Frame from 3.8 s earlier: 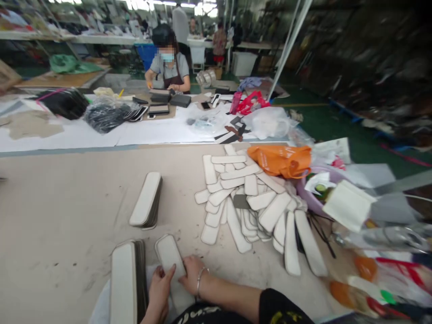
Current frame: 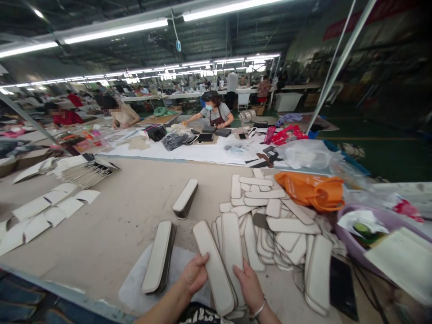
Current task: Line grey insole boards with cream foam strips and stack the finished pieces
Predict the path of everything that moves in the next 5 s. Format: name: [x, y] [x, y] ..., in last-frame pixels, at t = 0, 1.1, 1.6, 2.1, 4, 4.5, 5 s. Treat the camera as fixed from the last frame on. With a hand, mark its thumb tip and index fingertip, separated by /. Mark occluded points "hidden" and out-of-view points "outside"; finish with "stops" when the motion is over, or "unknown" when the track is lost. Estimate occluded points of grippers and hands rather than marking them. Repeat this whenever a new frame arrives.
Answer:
short stack of cream-lined insole boards: [186, 198] [186, 198] [186, 198] [186, 198] [179, 188] stops
small bunch of cream-lined insole boards: [217, 265] [226, 266] [206, 267] [217, 265] [182, 192] hidden hidden
left hand: [210, 254]/[213, 247] [185, 262]/[187, 256] [205, 273]/[209, 262] [213, 270]/[215, 262] [174, 186]/[177, 188] [156, 250]/[156, 256] [153, 250]/[165, 250]
right hand: [233, 264]/[230, 254] [235, 291]/[234, 277] unknown

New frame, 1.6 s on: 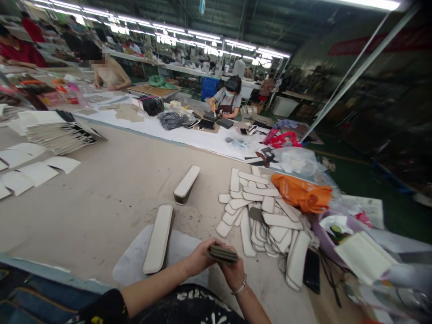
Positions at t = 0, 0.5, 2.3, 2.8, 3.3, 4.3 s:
short stack of cream-lined insole boards: [187, 184] [187, 184] [188, 174] stops
tall stack of cream-lined insole boards: [159, 238] [159, 238] [159, 238] [159, 243] [160, 242] [185, 243]
small bunch of cream-lined insole boards: [223, 254] [226, 251] [186, 178] hidden hidden hidden
left hand: [223, 259]/[225, 250] [223, 256]/[224, 249] [179, 170]/[180, 173] [157, 233]/[155, 238] [159, 234]/[169, 234] [169, 219]/[206, 224]

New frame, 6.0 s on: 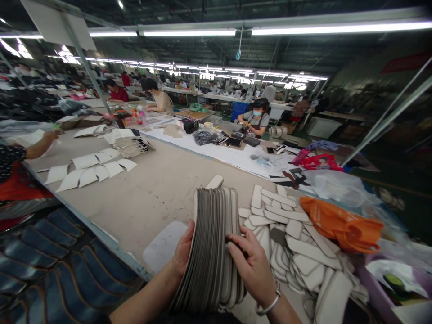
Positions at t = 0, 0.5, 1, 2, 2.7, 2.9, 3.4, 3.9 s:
tall stack of cream-lined insole boards: [213, 248] [208, 245] [208, 244] [206, 243] [204, 240] stops
right hand: [233, 246]/[227, 238] [216, 251]/[225, 244] [216, 250]/[224, 243] [221, 246]/[215, 239] [203, 252]/[215, 242] stops

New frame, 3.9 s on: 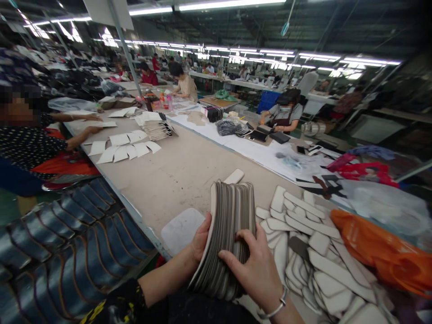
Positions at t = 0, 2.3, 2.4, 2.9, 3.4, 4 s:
tall stack of cream-lined insole boards: [228, 238] [225, 233] [225, 233] [228, 230] [240, 242] [260, 269]
left hand: [210, 213]/[239, 227] [209, 213]/[237, 226] [209, 213]/[238, 226] [213, 212]/[238, 225] [235, 228]/[243, 237] [225, 244]/[223, 240]
right hand: [226, 250]/[237, 241] [221, 249]/[227, 237] [221, 249]/[227, 236] [229, 248]/[234, 227] [242, 251]/[260, 228] [266, 290]/[279, 263]

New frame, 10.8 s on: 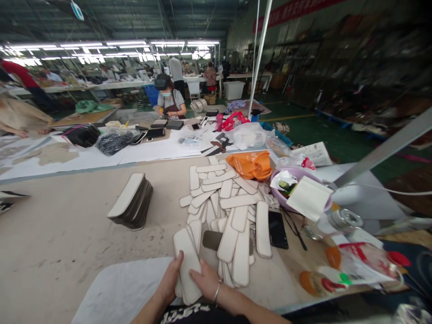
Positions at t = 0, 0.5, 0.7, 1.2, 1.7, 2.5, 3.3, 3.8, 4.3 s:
small bunch of cream-lined insole boards: [188, 264] [178, 258] [177, 257] [187, 248] [214, 246] [217, 249] [209, 257] [204, 253] [200, 248]
grey insole board with cream face: [213, 240] [208, 240] [206, 237] [227, 246] [238, 247] hidden hidden hidden hidden
left hand: [186, 253]/[192, 253] [182, 257]/[182, 254] [181, 258]/[182, 255] [191, 245]/[193, 243] [217, 240]/[219, 238] [222, 249]/[221, 245] [211, 253]/[216, 250] [205, 265]/[210, 246] [204, 278]/[202, 268]
right hand: [191, 274]/[192, 266] [214, 245]/[208, 228] [207, 238]/[204, 238] [234, 262]/[220, 260] [255, 247]/[262, 240] [233, 244]/[231, 238] [214, 248]/[216, 241] [206, 254]/[208, 237] [218, 268]/[209, 243]

